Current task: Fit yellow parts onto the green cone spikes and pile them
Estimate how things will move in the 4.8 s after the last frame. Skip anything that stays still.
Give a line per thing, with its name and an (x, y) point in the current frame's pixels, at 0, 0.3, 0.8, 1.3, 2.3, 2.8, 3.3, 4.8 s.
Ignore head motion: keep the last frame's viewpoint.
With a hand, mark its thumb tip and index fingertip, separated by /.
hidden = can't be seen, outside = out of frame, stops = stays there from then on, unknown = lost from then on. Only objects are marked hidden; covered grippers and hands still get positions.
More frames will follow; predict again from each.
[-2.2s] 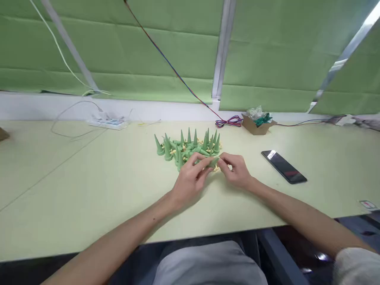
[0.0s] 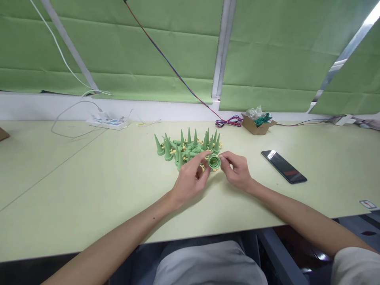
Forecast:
left hand: (208, 168)/(212, 155) (208, 157)/(209, 176) (216, 165)/(212, 170) (212, 169)/(214, 166) (213, 162)/(209, 181) (215, 170)/(203, 177) (208, 169)/(218, 158) (212, 169)/(207, 176)

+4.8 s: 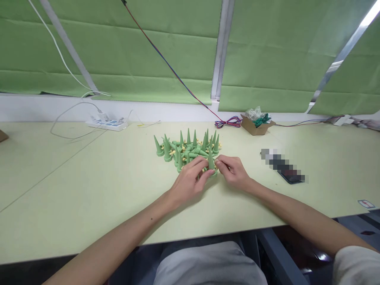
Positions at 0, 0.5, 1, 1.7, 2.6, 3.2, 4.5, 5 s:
green cone spike: (211, 163) (216, 169) (218, 172) (212, 169) (211, 168) (211, 163) (210, 165) (209, 179)
yellow cross-shaped valve: (216, 162) (214, 161) (213, 163) (214, 165) (214, 164) (215, 171) (213, 172) (215, 178)
left hand: (211, 169)/(207, 177) (211, 171)/(215, 166) (211, 174)/(215, 169) (216, 172)/(211, 180) (214, 170)/(206, 179) (214, 164)/(208, 177) (212, 163)/(207, 177) (211, 170)/(210, 164)
right hand: (217, 161)/(222, 171) (215, 159)/(224, 171) (215, 161)/(225, 171) (216, 165)/(228, 175) (214, 163)/(226, 173) (209, 173)/(222, 176) (206, 175)/(218, 177) (226, 145)/(227, 157)

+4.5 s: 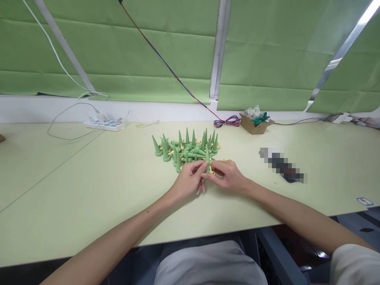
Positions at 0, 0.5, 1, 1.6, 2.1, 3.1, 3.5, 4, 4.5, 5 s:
green cone spike: (208, 165) (208, 179) (208, 187) (209, 189) (209, 188) (208, 186) stops
yellow cross-shaped valve: (212, 172) (214, 178) (213, 186) (213, 185) (213, 184) (212, 184) (212, 184) (212, 184) hidden hidden
small yellow cap: hidden hidden hidden hidden (214, 166) (212, 159) (210, 162) (212, 156) (214, 153) (214, 153)
left hand: (211, 163)/(206, 177) (210, 170)/(208, 163) (206, 178)/(210, 181) (208, 177)/(211, 181) (209, 176)/(212, 179) (204, 159)/(205, 174) (208, 162)/(207, 173) (208, 166)/(208, 170) (218, 183)/(211, 186) (217, 186)/(211, 188)
right hand: (204, 175)/(217, 177) (225, 145)/(225, 156) (216, 162)/(218, 165) (217, 165)/(218, 169) (217, 165)/(218, 169) (217, 160)/(213, 164) (215, 162)/(211, 164) (218, 156)/(214, 159) stops

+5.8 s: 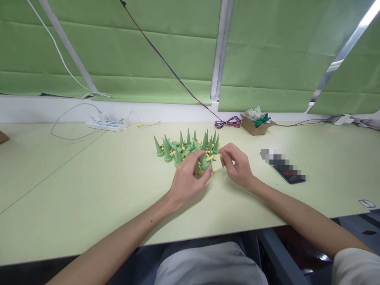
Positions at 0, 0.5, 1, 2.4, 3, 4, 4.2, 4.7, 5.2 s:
small yellow cap: (220, 155) (216, 158) (214, 159) (214, 159) (215, 161) (214, 170) (215, 169) (213, 161) (214, 169)
left hand: (209, 167)/(206, 156) (209, 167)/(209, 155) (210, 168)/(211, 157) (209, 168)/(210, 156) (210, 169)/(211, 159) (209, 170)/(212, 160) (210, 170)/(212, 161) (208, 168)/(210, 158) (209, 169)/(213, 159)
right hand: (224, 153)/(220, 158) (221, 155)/(218, 161) (218, 158)/(215, 162) (215, 161)/(212, 161) (215, 162)/(214, 165) (214, 163)/(218, 170) (215, 161)/(223, 172) (213, 164)/(211, 163) (214, 162)/(217, 169)

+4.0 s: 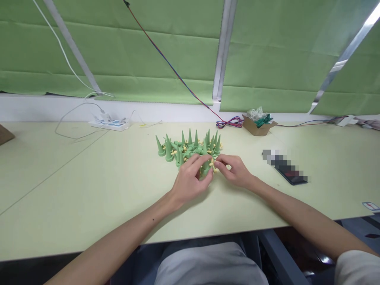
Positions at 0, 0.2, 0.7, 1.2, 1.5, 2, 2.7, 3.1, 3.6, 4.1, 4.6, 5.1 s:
green cone spike: (205, 167) (206, 168) (204, 166) (205, 167) (205, 168) (205, 166) (207, 169) (207, 169) (208, 170) (208, 172) (212, 175) (224, 164)
yellow cross-shaped valve: (212, 164) (213, 164) (210, 161) (212, 163) (212, 164) (211, 162) (213, 165) (214, 165) (214, 165) (215, 166) (220, 176) (230, 167)
small yellow cap: (216, 169) (216, 169) (214, 161) (216, 169) (216, 168) (215, 162) (216, 168) (217, 168) (216, 168) (216, 168) (222, 179) (231, 170)
left hand: (210, 169)/(213, 160) (211, 170)/(214, 161) (209, 167)/(211, 158) (211, 169)/(215, 159) (211, 169)/(215, 159) (211, 168)/(213, 159) (212, 170)/(214, 160) (213, 170)/(216, 161) (214, 171)/(217, 161) (214, 172)/(217, 161) (217, 182)/(221, 166) (217, 182)/(223, 171)
right hand: (215, 162)/(219, 170) (216, 161)/(225, 172) (215, 164)/(212, 163) (215, 162)/(219, 168) (216, 161)/(221, 170) (215, 163)/(215, 165) (217, 162)/(223, 170) (217, 160)/(226, 170) (217, 158)/(224, 170) (216, 157)/(224, 171) (221, 156)/(219, 162) (233, 146)/(232, 153)

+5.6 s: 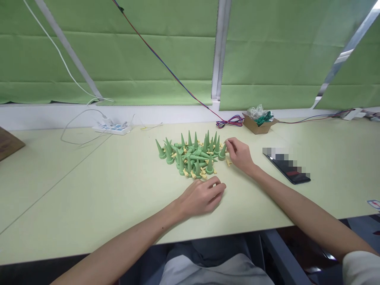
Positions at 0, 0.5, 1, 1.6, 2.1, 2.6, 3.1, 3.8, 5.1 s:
left hand: (219, 192)/(223, 192) (221, 195)/(225, 195) (196, 143)/(199, 146) (198, 155)/(202, 153) (200, 149)/(201, 148) (189, 160)/(195, 151) (193, 157)/(197, 148) (192, 163)/(192, 163) (208, 147)/(206, 144)
right hand: (227, 143)/(225, 146) (223, 144)/(221, 148) (228, 145)/(234, 156) (226, 161)/(232, 164) (229, 161)/(232, 166) (229, 161)/(231, 166) (227, 164)/(230, 170) (225, 165)/(229, 171) (224, 166)/(227, 172)

